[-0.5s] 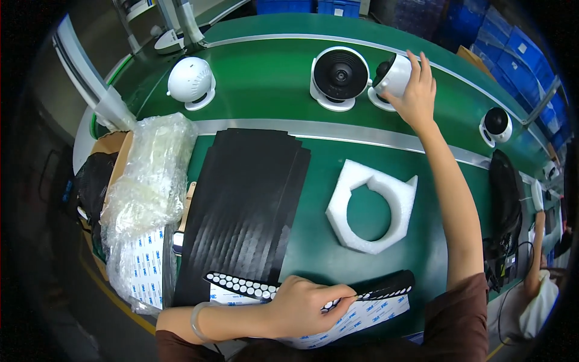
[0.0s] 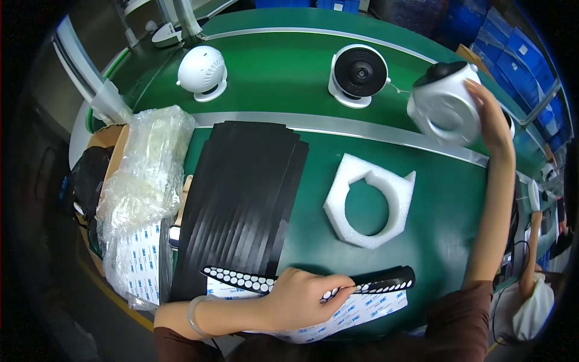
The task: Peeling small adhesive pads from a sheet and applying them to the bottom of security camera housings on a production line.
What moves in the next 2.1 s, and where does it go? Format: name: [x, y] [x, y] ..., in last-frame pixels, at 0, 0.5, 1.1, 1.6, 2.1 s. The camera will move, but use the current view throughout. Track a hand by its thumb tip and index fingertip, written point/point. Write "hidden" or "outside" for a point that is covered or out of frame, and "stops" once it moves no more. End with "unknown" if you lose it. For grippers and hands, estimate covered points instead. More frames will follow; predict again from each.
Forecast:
white security camera housing: [443, 104] [378, 191] [388, 204] stops
adhesive pad sheet with 3M backing: [337, 312] [329, 311] [327, 314] [319, 313] [321, 317]
left hand: [347, 291]/[349, 285] [347, 287]/[344, 280] [345, 286]/[346, 280] [342, 280]/[341, 273] [341, 281]/[341, 277]
right hand: [462, 81]/[455, 81] [382, 159]/[388, 155] [377, 290]/[382, 277] [366, 275]/[366, 273] [367, 278]/[370, 275]

